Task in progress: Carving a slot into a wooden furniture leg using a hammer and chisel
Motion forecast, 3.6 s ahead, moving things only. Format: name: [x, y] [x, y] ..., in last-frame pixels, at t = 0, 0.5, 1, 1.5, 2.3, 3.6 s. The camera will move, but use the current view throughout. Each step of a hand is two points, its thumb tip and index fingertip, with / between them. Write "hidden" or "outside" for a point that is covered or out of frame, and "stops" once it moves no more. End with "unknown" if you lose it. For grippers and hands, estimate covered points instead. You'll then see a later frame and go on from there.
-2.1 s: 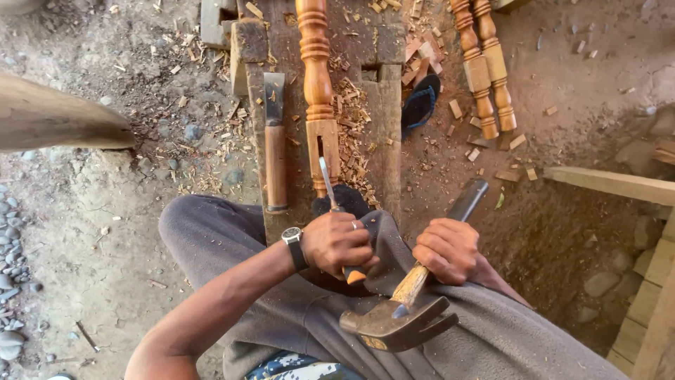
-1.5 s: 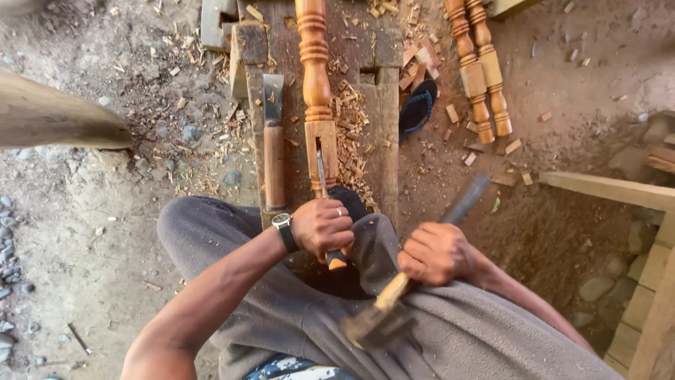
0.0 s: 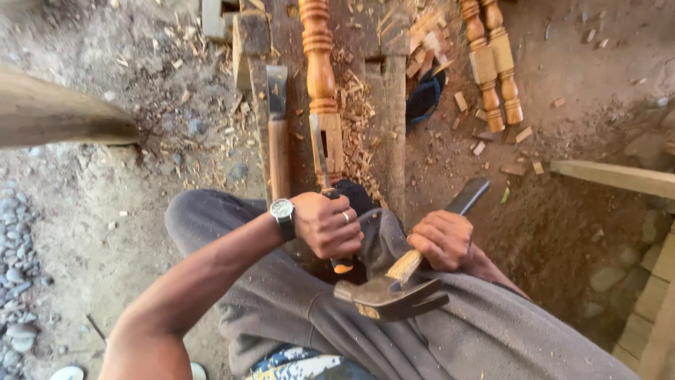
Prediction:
claw hammer with wooden handle: [407, 265] [416, 269] [396, 260] [384, 247] [411, 256] [445, 147]
chisel with orange and black handle: [330, 201] [339, 230] [336, 217] [334, 207] [339, 210] [341, 75]
left hand: [358, 247]/[350, 237] [363, 256]/[352, 250] [336, 262]/[350, 236] [347, 246]/[349, 233] [363, 249]/[355, 236] [374, 61]/[360, 64]
right hand: [415, 254]/[412, 241] [418, 260]/[416, 244] [397, 247]/[406, 241] [384, 252]/[399, 240] [410, 253]/[409, 242] [436, 159]/[432, 168]

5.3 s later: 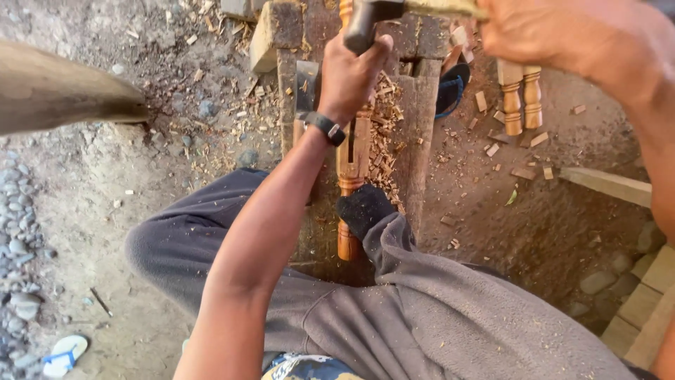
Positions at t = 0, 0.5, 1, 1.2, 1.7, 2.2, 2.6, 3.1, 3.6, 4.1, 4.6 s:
claw hammer with wooden handle: [454, 6] [619, 42] [562, 42] outside [484, 43] [479, 129] [463, 146] [471, 143] [470, 148] [465, 167] [459, 172]
chisel with orange and black handle: [358, 65] [360, 46] [371, 58] [364, 67] [378, 183] [331, 194] [316, 156] [335, 125] [337, 137] [365, 158] [369, 152]
left hand: [388, 42]/[378, 32] [394, 27]/[384, 27] [404, 42]/[390, 43] [395, 54]/[385, 49] [407, 166]/[387, 182] [359, 190]/[367, 178] [349, 163]/[347, 152] [360, 120]/[349, 122] [376, 135]/[363, 152] [401, 162]/[387, 163] [402, 161]/[398, 154]
right hand: [524, 10]/[467, 6] [620, 15]/outside [530, 13]/outside [490, 11]/outside [498, 52]/[507, 47] [463, 148]/[465, 145] [448, 162]/[450, 165] [453, 164]/[457, 165] [454, 169]/[458, 164] [488, 181]/[494, 153] [491, 197]/[489, 171]

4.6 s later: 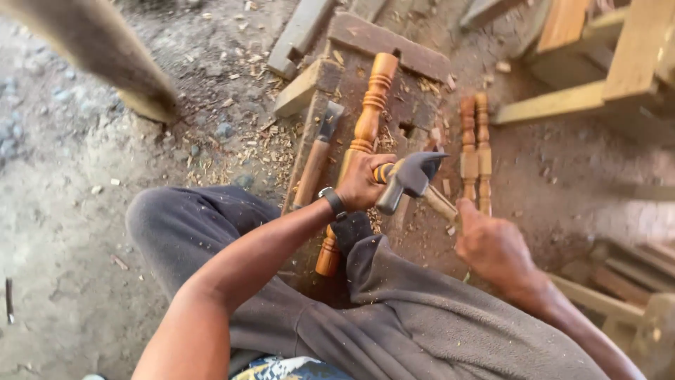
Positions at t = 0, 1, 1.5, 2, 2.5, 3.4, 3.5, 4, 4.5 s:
claw hammer with wooden handle: [443, 206] [480, 221] [471, 226] [489, 222] [448, 206] [466, 200] [463, 200] [464, 202] [464, 207]
chisel with orange and black handle: [378, 174] [392, 90] [390, 130] [395, 168] [388, 176] [393, 144] [392, 132] [401, 144] [393, 171]
left hand: [402, 186]/[400, 180] [422, 105]/[410, 110] [417, 145]/[398, 147] [413, 187]/[399, 186] [403, 197]/[389, 191] [420, 131]/[407, 141] [419, 123]/[405, 129] [427, 153]/[405, 156] [409, 186]/[399, 183]
right hand: [466, 229]/[466, 208] [463, 228]/[472, 228] [458, 234]/[467, 234] [469, 224]/[479, 214] [467, 212]/[482, 210] [447, 209]/[456, 216] [447, 211]/[457, 217] [448, 211]/[457, 214] [484, 205]/[492, 215]

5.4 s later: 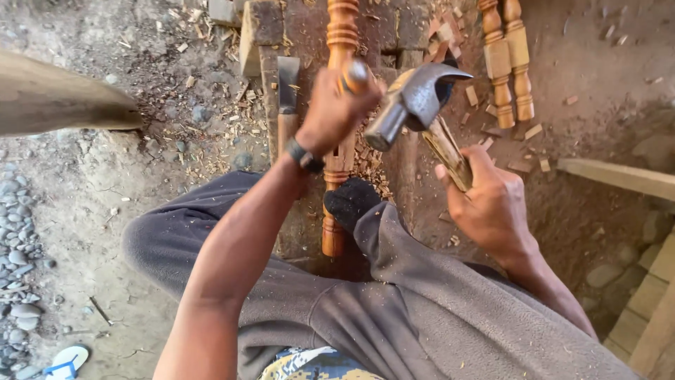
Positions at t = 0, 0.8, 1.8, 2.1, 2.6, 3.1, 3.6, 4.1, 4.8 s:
claw hammer with wooden handle: [448, 153] [440, 121] [470, 146] [465, 154] [531, 123] [463, 124] [450, 142] [594, 113] [454, 117]
chisel with orange and black handle: [349, 89] [345, 109] [315, 64] [351, 119] [360, 110] [351, 112] [345, 40] [357, 88] [358, 34]
left hand: [381, 92]/[376, 96] [379, 118]/[370, 123] [353, 55]/[351, 61] [390, 117]/[368, 129] [393, 122]/[372, 124] [384, 126]/[362, 130] [376, 23]/[367, 37] [393, 100]/[376, 105] [382, 8]/[372, 17]
right hand: [445, 170]/[457, 162] [448, 144]/[461, 142] [445, 174]/[460, 177] [442, 174]/[459, 181] [535, 145]/[565, 151] [510, 136]/[519, 142] [436, 173]/[447, 178] [541, 113]/[564, 122] [445, 145]/[456, 147]

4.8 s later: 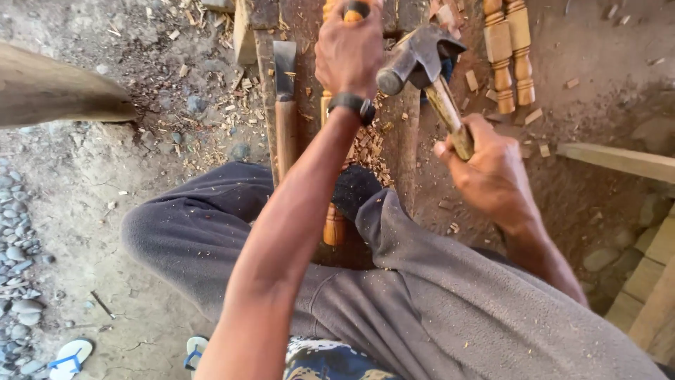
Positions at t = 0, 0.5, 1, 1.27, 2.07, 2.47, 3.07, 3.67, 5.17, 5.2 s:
claw hammer with wooden handle: [449, 118] [465, 130] [469, 136] [464, 138] outside [451, 144] [448, 151] [461, 149] [463, 144] [464, 143]
chisel with orange and black handle: [352, 37] [315, 41] [326, 84] [343, 116] [352, 118] [351, 145] [331, 48] [298, 147] [350, 90] [347, 91]
left hand: [375, 11]/[365, 20] outside/[336, 17] [368, 76]/[349, 93] [383, 112]/[361, 123] [388, 127]/[363, 136] [382, 135]/[365, 133] [360, 48]/[341, 56] [349, 128]/[313, 69] [393, 89]/[369, 101] [390, 90]/[367, 102]
right hand: [441, 147]/[452, 148] [446, 158]/[459, 160] [448, 165]/[462, 167] [444, 165]/[458, 168] [615, 138]/[657, 153] [456, 164]/[463, 150] [442, 171]/[452, 171] [447, 174]/[461, 171] [448, 163]/[463, 165] [448, 163]/[463, 166]

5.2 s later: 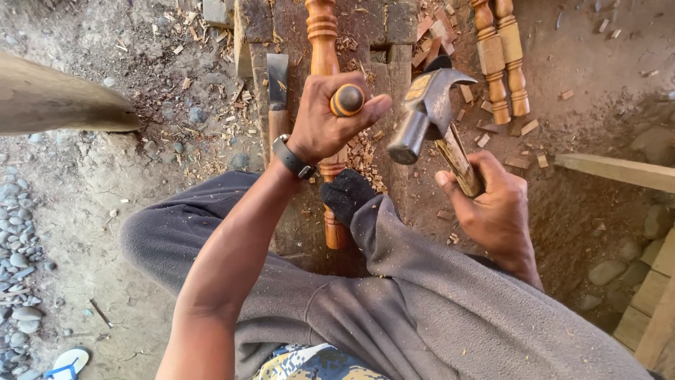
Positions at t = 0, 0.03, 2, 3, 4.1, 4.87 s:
claw hammer with wooden handle: [456, 158] [456, 157] [444, 136] outside [549, 185] [639, 269]
chisel with orange and black handle: [344, 106] [341, 106] [330, 123] [353, 134] stops
left hand: [385, 105]/[362, 116] [382, 107]/[360, 118] [367, 121]/[359, 119] [229, 293]/[216, 280] unknown
right hand: [441, 177]/[455, 179] [441, 177]/[455, 179] [469, 150]/[474, 143] outside [534, 228]/[561, 189] [583, 285]/[608, 265]

